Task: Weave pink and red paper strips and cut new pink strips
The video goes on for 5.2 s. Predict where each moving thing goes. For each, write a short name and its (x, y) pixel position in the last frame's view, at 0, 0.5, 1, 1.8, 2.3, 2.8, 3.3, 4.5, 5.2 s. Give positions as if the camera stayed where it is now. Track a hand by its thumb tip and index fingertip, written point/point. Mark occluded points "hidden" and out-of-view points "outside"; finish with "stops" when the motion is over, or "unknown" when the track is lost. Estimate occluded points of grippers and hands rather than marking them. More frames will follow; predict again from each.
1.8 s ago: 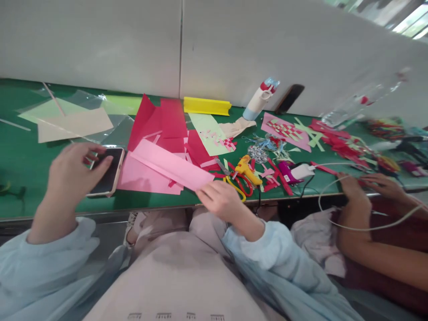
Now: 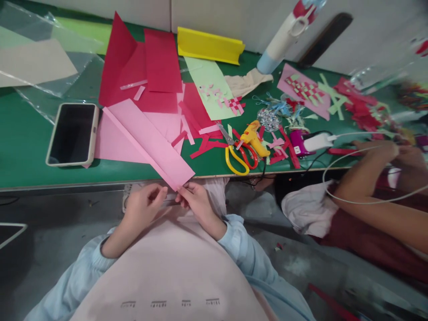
long folded pink paper strip: (149, 143) (149, 142) (149, 143) (148, 143) (149, 144) (150, 146) (151, 147) (150, 152) (151, 151)
yellow and red handled scissors: (237, 152) (234, 150) (232, 150) (247, 153) (225, 204) (214, 217) (204, 225) (197, 223) (195, 224)
left hand: (167, 188)/(164, 198) (172, 184)/(168, 194) (169, 182)/(168, 194) (170, 183)/(169, 194) (174, 188)/(172, 198) (172, 189)/(171, 199) (173, 192)/(173, 201) (177, 202)/(172, 216) (177, 203)/(171, 217)
right hand: (175, 185)/(178, 192) (242, 161)/(244, 160) (241, 162)/(242, 153) (245, 165)/(252, 150) (225, 222)/(216, 202) (214, 225)/(204, 217) (204, 231)/(195, 222) (195, 232)/(188, 226) (192, 233)/(188, 228)

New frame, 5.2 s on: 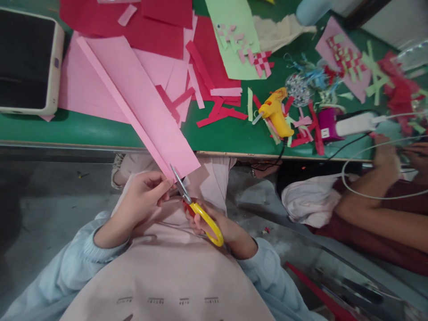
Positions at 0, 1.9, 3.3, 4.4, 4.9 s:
long folded pink paper strip: (140, 107) (140, 110) (142, 111) (147, 117) (143, 117)

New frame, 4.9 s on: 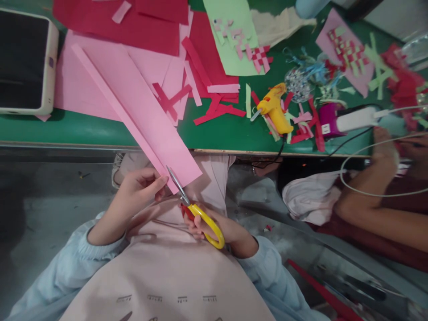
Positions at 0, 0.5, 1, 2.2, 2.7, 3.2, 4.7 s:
long folded pink paper strip: (139, 115) (139, 115) (142, 118) (146, 120) (149, 124) (149, 124) (147, 131)
right hand: (190, 216)/(184, 217) (191, 206)/(184, 216) (189, 215)/(182, 217) (184, 221)/(184, 215) (189, 218)/(187, 221) (189, 209)/(189, 220) (189, 215)/(184, 219)

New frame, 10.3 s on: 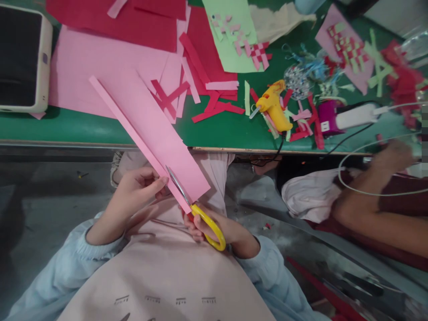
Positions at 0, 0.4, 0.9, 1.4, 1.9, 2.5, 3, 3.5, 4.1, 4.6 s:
right hand: (190, 219)/(194, 224) (189, 216)/(188, 221) (187, 208)/(188, 219) (187, 199)/(186, 218) (187, 206)/(190, 221) (188, 197)/(193, 224) (185, 199)/(189, 220) (188, 198)/(187, 214) (186, 208)/(189, 223) (189, 203)/(189, 223)

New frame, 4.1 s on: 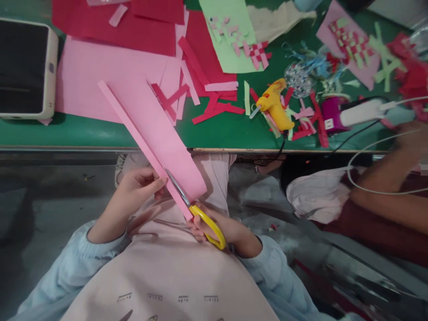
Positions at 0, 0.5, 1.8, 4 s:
right hand: (188, 209)/(191, 224) (190, 204)/(191, 224) (190, 200)/(190, 221) (195, 200)/(189, 217)

